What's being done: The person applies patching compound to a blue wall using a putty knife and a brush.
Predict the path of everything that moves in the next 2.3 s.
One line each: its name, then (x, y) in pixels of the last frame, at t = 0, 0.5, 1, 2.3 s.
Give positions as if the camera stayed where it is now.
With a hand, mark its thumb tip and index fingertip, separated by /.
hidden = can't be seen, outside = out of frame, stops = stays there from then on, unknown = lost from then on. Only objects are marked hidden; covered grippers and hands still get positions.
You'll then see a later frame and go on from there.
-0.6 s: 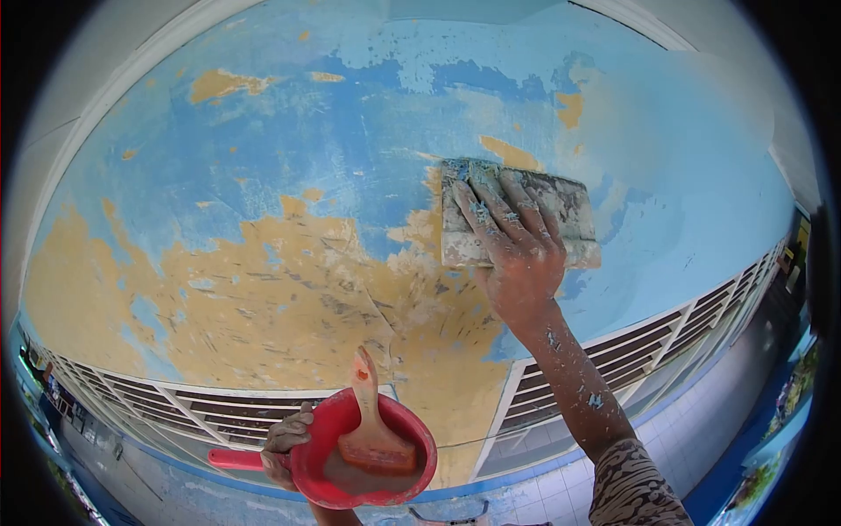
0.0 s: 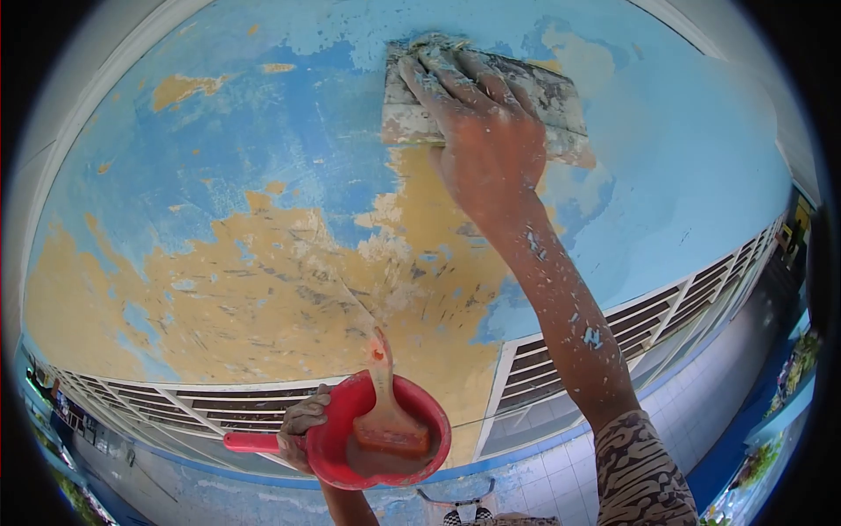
wide metal scraper blade: (484, 105) (496, 190) (491, 157) (521, 424)
red plastic water dipper: (377, 431) (374, 453) (356, 455) (369, 467)
wooden-handled paintbrush: (388, 408) (381, 429) (361, 432) (377, 446)
left hand: (273, 438)/(322, 425) (269, 467)/(321, 443) (256, 469)/(301, 449) (276, 477)/(319, 464)
right hand: (460, 146)/(424, 92) (461, 204)/(433, 156) (463, 197)/(435, 138) (522, 423)/(523, 410)

